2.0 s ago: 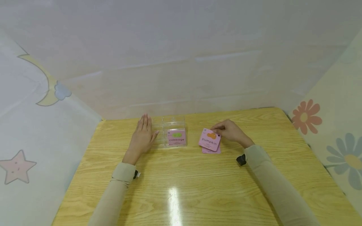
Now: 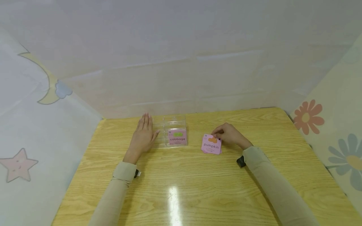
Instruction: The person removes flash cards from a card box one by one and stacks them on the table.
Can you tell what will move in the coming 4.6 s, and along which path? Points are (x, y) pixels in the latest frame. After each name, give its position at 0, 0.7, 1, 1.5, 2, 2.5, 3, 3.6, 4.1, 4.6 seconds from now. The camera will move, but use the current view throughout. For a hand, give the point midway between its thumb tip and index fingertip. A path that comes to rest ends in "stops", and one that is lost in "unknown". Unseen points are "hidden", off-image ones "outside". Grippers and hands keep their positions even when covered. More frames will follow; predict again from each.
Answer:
right hand: (217, 136) (216, 137) (217, 136) (216, 133) (213, 131) (209, 128) (204, 129) (195, 130) (190, 132) (183, 133)

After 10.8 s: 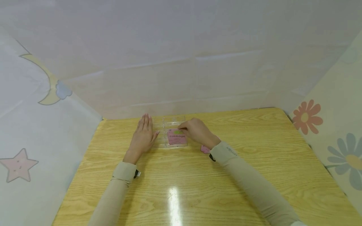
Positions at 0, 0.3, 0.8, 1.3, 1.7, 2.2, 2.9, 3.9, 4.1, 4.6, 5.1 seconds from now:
pink cabbage flash card: (177, 136) (177, 136) (180, 130) (188, 129) (193, 132) (196, 133) (201, 136) (208, 141) (210, 142) stops
right hand: (182, 131) (182, 131) (188, 125) (198, 124) (203, 125) (207, 126) (210, 129) (216, 134) (217, 135) stops

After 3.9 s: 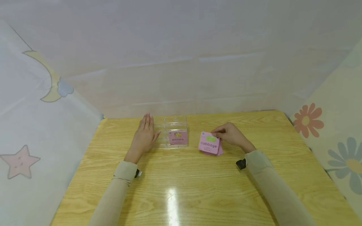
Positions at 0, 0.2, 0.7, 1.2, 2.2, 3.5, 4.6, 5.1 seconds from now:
pink cabbage flash card: (209, 143) (210, 143) (212, 144) (212, 145) (212, 147) (211, 150) stops
right hand: (217, 135) (218, 136) (219, 136) (219, 137) (219, 138) (210, 133) (202, 131) (196, 130)

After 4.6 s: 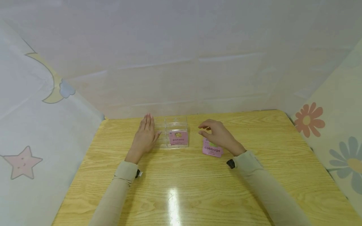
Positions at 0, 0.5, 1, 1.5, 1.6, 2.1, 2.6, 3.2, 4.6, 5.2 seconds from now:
right hand: (203, 131) (197, 130) (193, 132) (189, 132) (189, 133) (184, 136) (184, 134) (184, 131) (180, 137) (179, 136)

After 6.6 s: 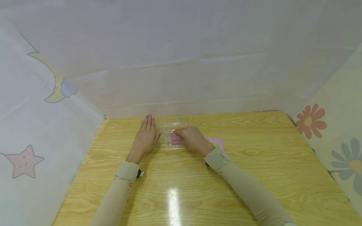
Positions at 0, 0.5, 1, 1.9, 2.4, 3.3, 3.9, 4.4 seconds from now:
pink potato flash card: (177, 139) (177, 139) (177, 139) (178, 139) (179, 137) (182, 134) (188, 132) (195, 136)
right hand: (179, 135) (179, 135) (179, 136) (179, 133) (181, 131) (187, 127) (194, 124) (202, 127)

